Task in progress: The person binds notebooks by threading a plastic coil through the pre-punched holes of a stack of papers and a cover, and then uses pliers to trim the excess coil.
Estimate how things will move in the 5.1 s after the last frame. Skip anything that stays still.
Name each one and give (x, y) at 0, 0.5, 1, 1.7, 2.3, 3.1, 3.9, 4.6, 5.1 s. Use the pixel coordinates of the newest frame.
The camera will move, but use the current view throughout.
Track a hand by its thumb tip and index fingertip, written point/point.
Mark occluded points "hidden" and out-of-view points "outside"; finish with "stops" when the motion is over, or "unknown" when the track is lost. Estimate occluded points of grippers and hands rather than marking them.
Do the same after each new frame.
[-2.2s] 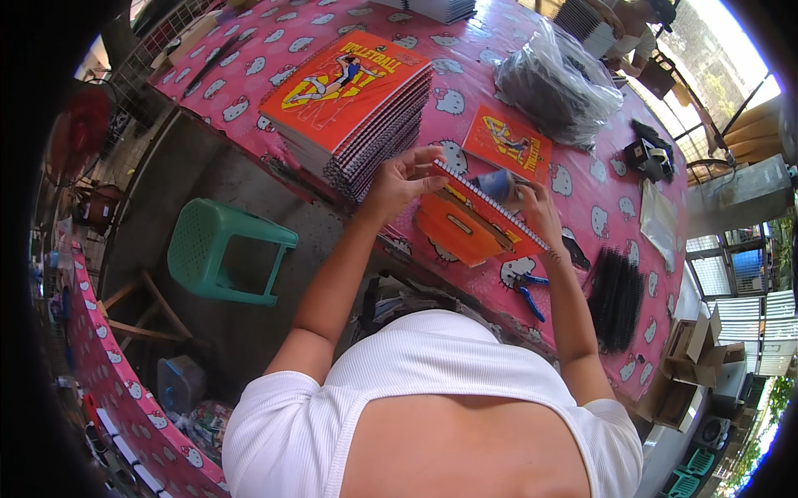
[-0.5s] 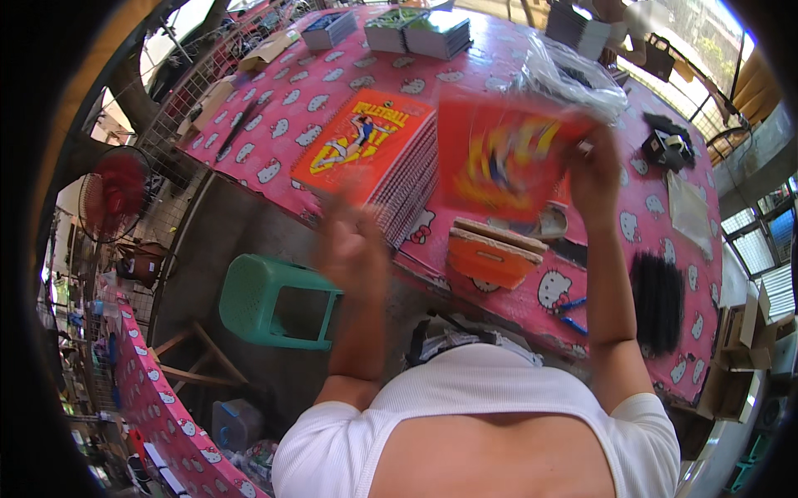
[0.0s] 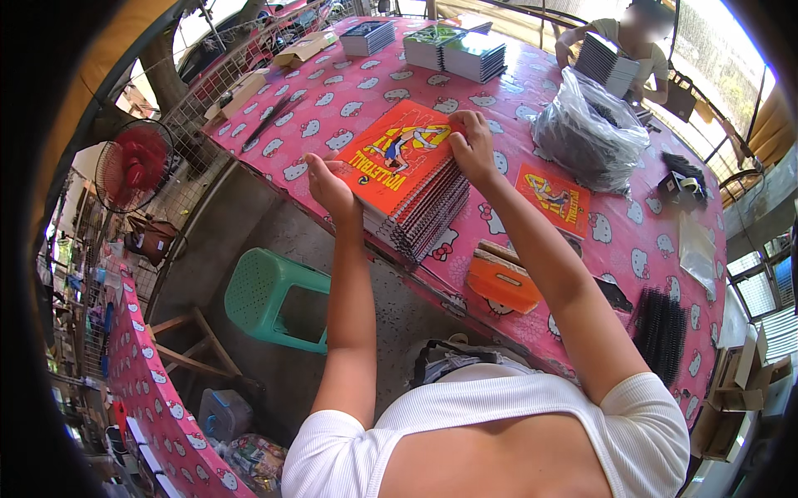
orange volleyball notebook: (554, 199) (551, 201) (544, 202) (545, 254) (524, 264) (513, 254) (515, 256) (519, 258) (525, 256)
black plastic coil: hidden hidden hidden hidden hidden (631, 290) (591, 302) (592, 299) (585, 296)
left hand: (306, 156)/(331, 156) (485, 253)/(397, 188) (518, 222)/(498, 192) (494, 233)/(491, 215) (506, 255)/(471, 201) (560, 276)/(560, 270) (557, 286)/(560, 276) (549, 278)/(549, 269) (546, 275)/(549, 265)
right hand: (448, 127)/(451, 113) (576, 218)/(594, 219) (558, 221)/(575, 220) (553, 287)/(558, 272) (637, 296)/(645, 301) (633, 288)/(637, 287) (575, 301)/(571, 286) (567, 290)/(576, 282) (560, 289)/(567, 273)

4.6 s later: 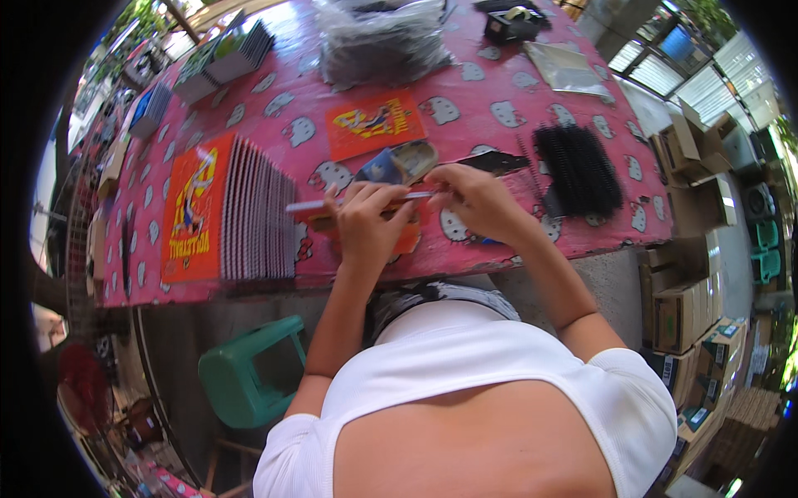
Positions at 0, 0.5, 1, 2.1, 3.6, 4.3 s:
orange volleyball notebook: (364, 207) (357, 206) (356, 217) (368, 208) (376, 202) (338, 216)
blue and grey slipper: (397, 164) (397, 164) (397, 164) (401, 165) (350, 164) (393, 164)
black plastic coil: (468, 190) (461, 191) (452, 200) (431, 193) (378, 190) (386, 208)
left hand: (409, 202)/(403, 193) (405, 200)/(400, 189) (411, 212)/(395, 184) (378, 208)/(351, 197) (291, 210)/(293, 197) (389, 245)/(378, 236)
right hand: (434, 201)/(438, 187) (428, 204)/(425, 183) (424, 210)/(421, 191) (422, 178)/(400, 153) (385, 169)/(371, 146) (490, 244)/(493, 217)

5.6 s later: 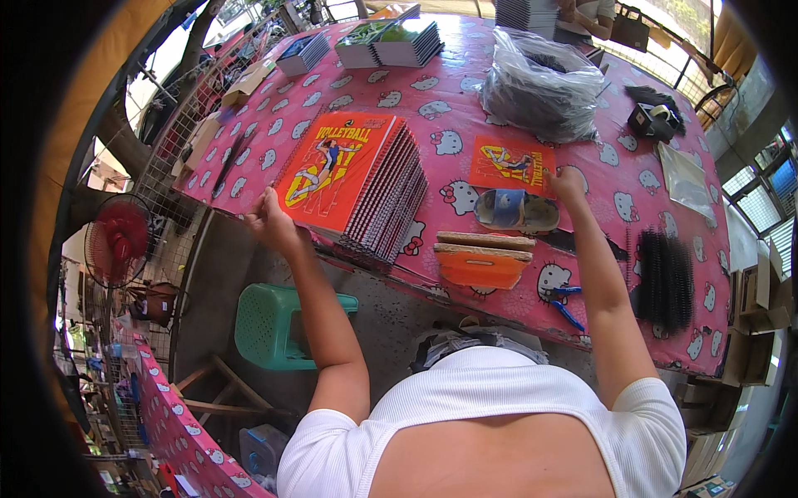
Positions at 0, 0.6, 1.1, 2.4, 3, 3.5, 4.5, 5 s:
orange volleyball notebook: (512, 166) (512, 164) (497, 190) (475, 247) stops
black plastic coil: hidden hidden hidden (624, 250) (610, 242) (605, 242) (600, 247) (598, 244)
left hand: (265, 188)/(265, 196) (330, 205)/(300, 174) (461, 202)/(439, 173) (433, 206)/(437, 201) stops
right hand: (540, 174)/(556, 180) (530, 167)/(560, 165) (544, 207)/(552, 185) (611, 252)/(618, 250) (602, 238)/(607, 235) (590, 238)/(595, 232) (586, 246)/(592, 240) (581, 242)/(587, 238)

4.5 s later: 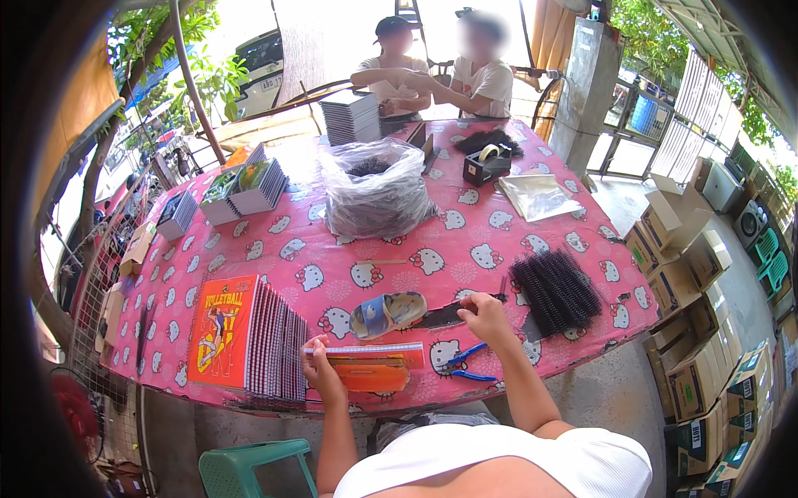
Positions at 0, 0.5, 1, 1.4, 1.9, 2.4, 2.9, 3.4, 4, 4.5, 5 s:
black plastic coil: (474, 305) (469, 305) (459, 332) (460, 337) (460, 336) (458, 344) (453, 331) (444, 347) (443, 347) (446, 347) (456, 348)
left hand: (315, 342)/(320, 339) (315, 339)/(320, 336) (415, 339)/(403, 325) (417, 349)/(411, 345) (420, 348)/(412, 344) (420, 354)/(413, 351) (414, 348)/(409, 340) (414, 349)/(404, 338) (411, 362)/(407, 357) (412, 360)/(407, 352) (403, 356)/(398, 349)
right hand: (460, 311)/(464, 303) (453, 311)/(457, 305) (419, 335)/(419, 330) (426, 346)/(420, 341) (426, 343)/(421, 340) (426, 347)/(425, 346) (429, 329)/(424, 325) (448, 374)/(436, 330) (431, 353)/(423, 345) (435, 357)/(428, 351) (420, 350)/(424, 339)

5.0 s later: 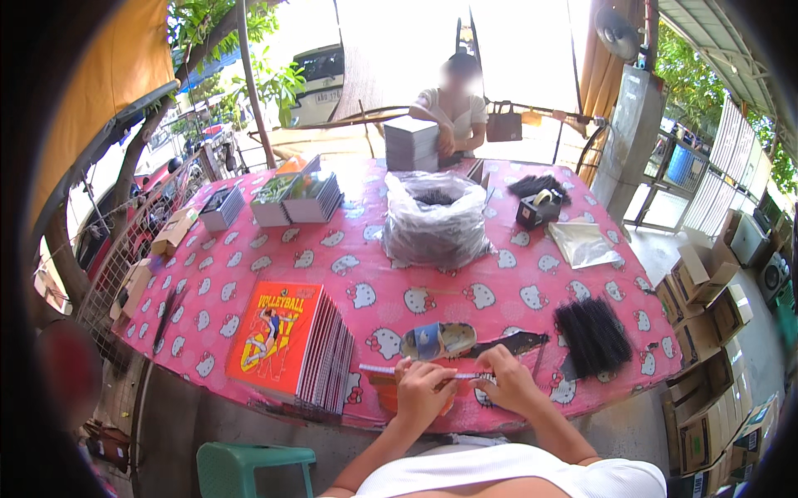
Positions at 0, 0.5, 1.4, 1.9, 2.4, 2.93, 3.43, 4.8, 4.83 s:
blue and grey slipper: (439, 340) (439, 340) (439, 340) (439, 340) (439, 340) (434, 342) (469, 324) (457, 353) (456, 353)
black plastic coil: (514, 377) (511, 381) (502, 374) (496, 379) (482, 378) stops
left hand: (455, 382)/(452, 375) (456, 385)/(452, 377) (450, 381)/(444, 376) (446, 387)/(439, 384) (444, 385)/(441, 377) (445, 386)/(434, 375) (445, 390)/(430, 381) (428, 375)/(415, 362) (427, 375)/(414, 362)
right hand: (473, 377)/(478, 368) (465, 383)/(473, 373) (460, 380)/(471, 363) (470, 382)/(474, 365) (539, 334)/(549, 314) (452, 357)/(448, 336) (481, 342)/(482, 324) (470, 345)/(463, 330) (466, 351)/(458, 336)

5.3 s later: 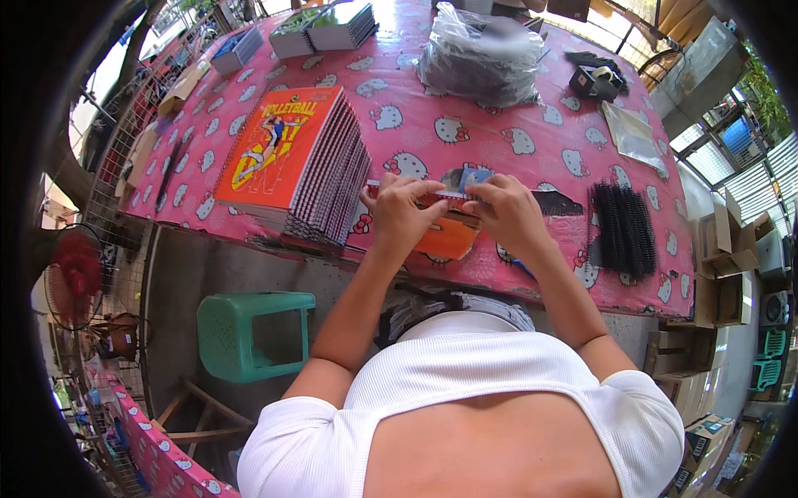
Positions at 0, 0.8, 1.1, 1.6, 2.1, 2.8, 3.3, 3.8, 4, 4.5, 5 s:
orange volleyball notebook: (434, 199) (436, 211) (442, 205) (444, 209) (449, 212) (434, 218) (423, 231) (433, 223) (441, 202) (416, 209) (420, 197)
blue and grey slipper: (471, 179) (471, 179) (471, 179) (479, 191) (492, 168) (457, 167) (412, 179) (512, 147) stops
blue-handled pliers: (520, 265) (520, 265) (520, 265) (520, 265) (520, 265) (520, 265) (520, 265) (520, 265) (531, 258) (531, 237) (504, 228)
black plastic coil: (505, 208) (514, 193) (522, 195) (530, 168) (530, 168) (530, 168) (530, 168) (496, 124) (532, 66) (489, 185) (480, 176)
left hand: (444, 205)/(438, 189) (445, 214)/(438, 195) (449, 215)/(441, 190) (440, 210)/(414, 188) (436, 210)/(412, 188) (376, 199)/(373, 187) (363, 204)/(369, 196) (388, 203)/(384, 196) (397, 186)/(387, 177) (456, 241)/(449, 226) (456, 234)/(453, 222)
right hand: (476, 205)/(478, 191) (458, 233)/(475, 209) (455, 240)/(469, 216) (501, 216)/(502, 197) (484, 198)/(473, 176) (453, 191)/(433, 167) (430, 195)/(418, 170) (521, 215)/(538, 185) (519, 291)/(528, 253) (524, 266)/(530, 248) (494, 263)/(502, 229)

